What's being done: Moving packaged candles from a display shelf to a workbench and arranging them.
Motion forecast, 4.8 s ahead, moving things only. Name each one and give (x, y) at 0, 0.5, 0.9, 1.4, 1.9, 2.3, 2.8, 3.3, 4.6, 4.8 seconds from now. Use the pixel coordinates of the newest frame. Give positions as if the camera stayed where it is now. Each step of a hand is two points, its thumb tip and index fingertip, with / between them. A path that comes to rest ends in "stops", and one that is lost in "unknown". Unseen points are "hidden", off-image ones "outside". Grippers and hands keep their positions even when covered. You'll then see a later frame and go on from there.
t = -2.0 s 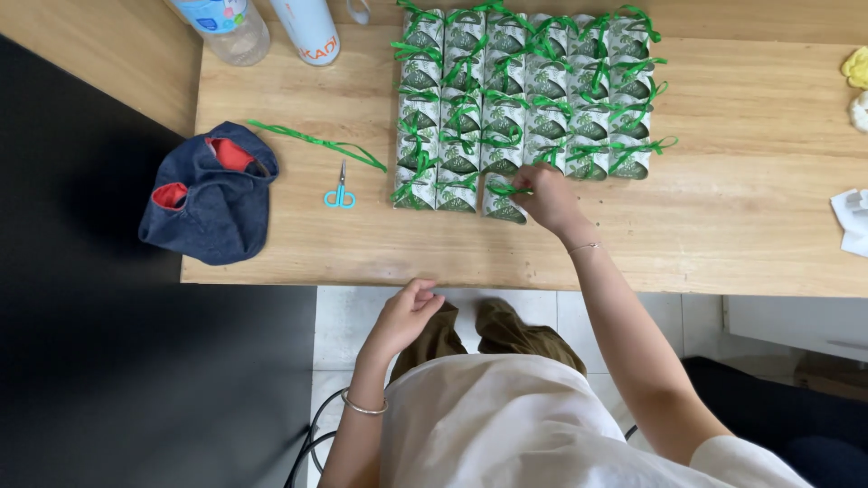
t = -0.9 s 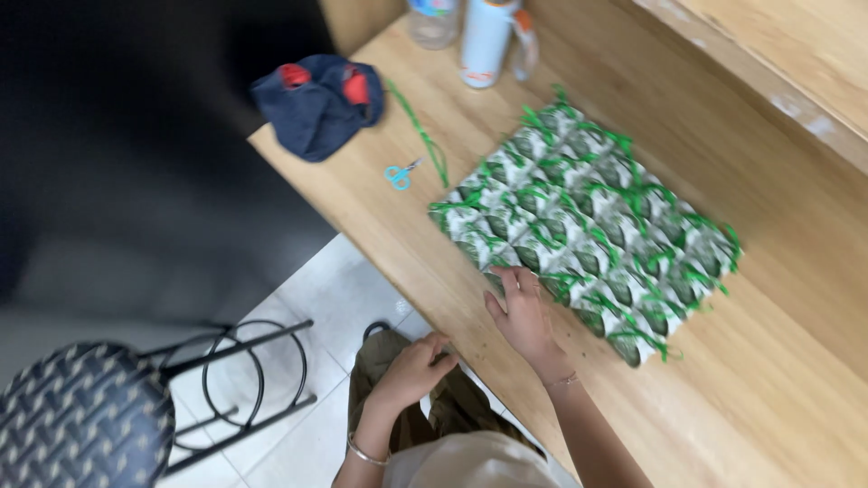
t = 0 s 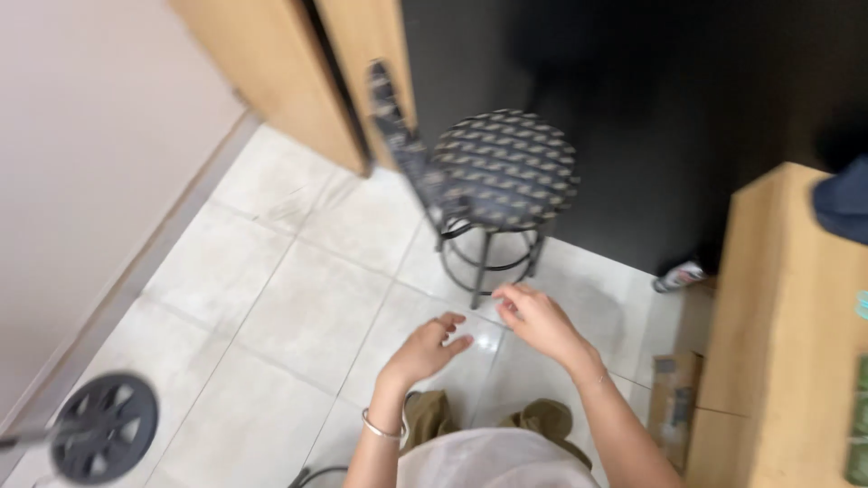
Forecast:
left hand: (470, 341)/(461, 322) (208, 342)/(211, 331) (64, 369)/(67, 364) outside outside outside outside outside unknown
right hand: (499, 309)/(498, 299) (277, 283)/(275, 275) (110, 287)/(109, 286) outside outside outside outside outside unknown

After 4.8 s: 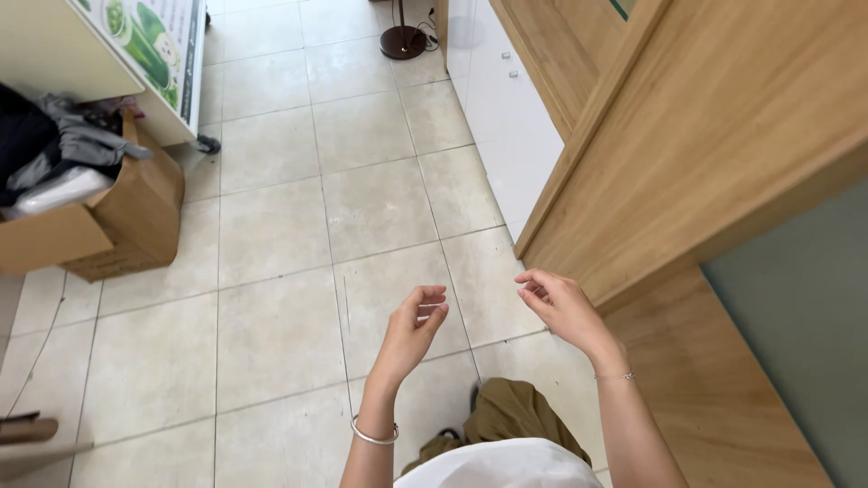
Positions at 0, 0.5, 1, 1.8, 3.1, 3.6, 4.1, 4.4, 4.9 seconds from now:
green and white candle box with green ribbon: hidden outside outside outside outside outside outside outside (417, 85)
left hand: (444, 305)/(443, 291) (421, 121)/(421, 118) (402, 14)/(403, 13) outside outside outside outside outside/(412, 14) (417, 81)/(445, 111)
right hand: (520, 289)/(519, 282) (481, 89)/(479, 90) outside/(456, 2) outside outside outside outside outside (402, 78)/(405, 93)

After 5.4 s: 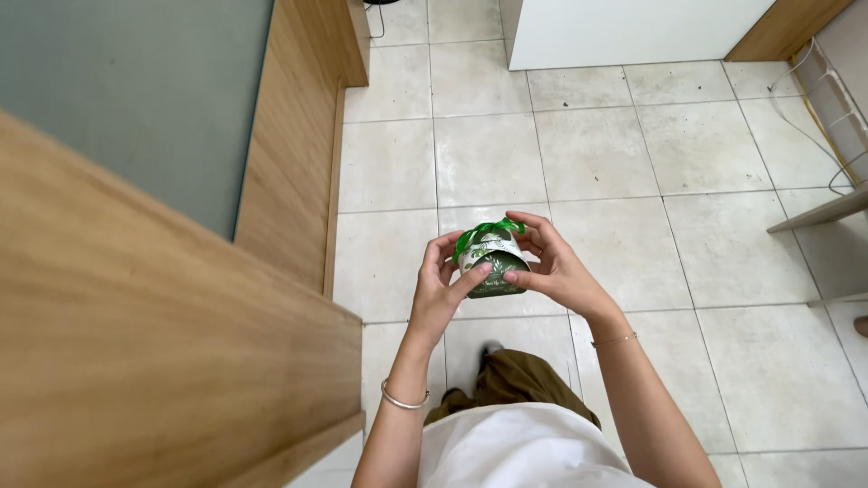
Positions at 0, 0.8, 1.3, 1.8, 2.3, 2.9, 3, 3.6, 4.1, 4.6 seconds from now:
green and white candle box with green ribbon: (491, 263) outside outside outside outside outside outside outside outside outside
left hand: (487, 268)/(466, 234) outside outside outside outside outside outside outside outside outside
right hand: (503, 280)/(504, 216) outside outside outside outside outside outside outside outside outside

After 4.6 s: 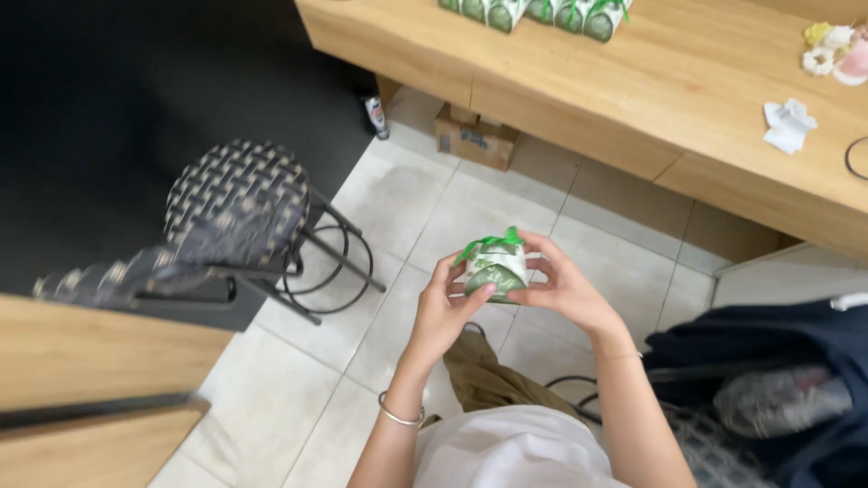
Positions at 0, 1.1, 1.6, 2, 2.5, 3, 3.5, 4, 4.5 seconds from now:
green and white candle box with green ribbon: (495, 268) outside (532, 10) (530, 11) (532, 3) (532, 3) (532, 3) (532, 3) hidden
left hand: (492, 286)/(468, 248) (512, 56)/(506, 47) (512, 37)/(499, 50) (516, 36)/(510, 43) (513, 31)/(510, 38) (521, 13)/(520, 11) (489, 27)/(484, 23) (410, 159)/(400, 158) (393, 453)/(381, 461)
right hand: (515, 293)/(518, 228) (538, 29)/(555, 3) (529, 31)/(547, 8) (528, 38)/(547, 14) (534, 34)/(559, 6) (541, 16)/(540, 15) (498, 27)/(488, 25) (425, 167)/(404, 168) (391, 393)/(364, 410)

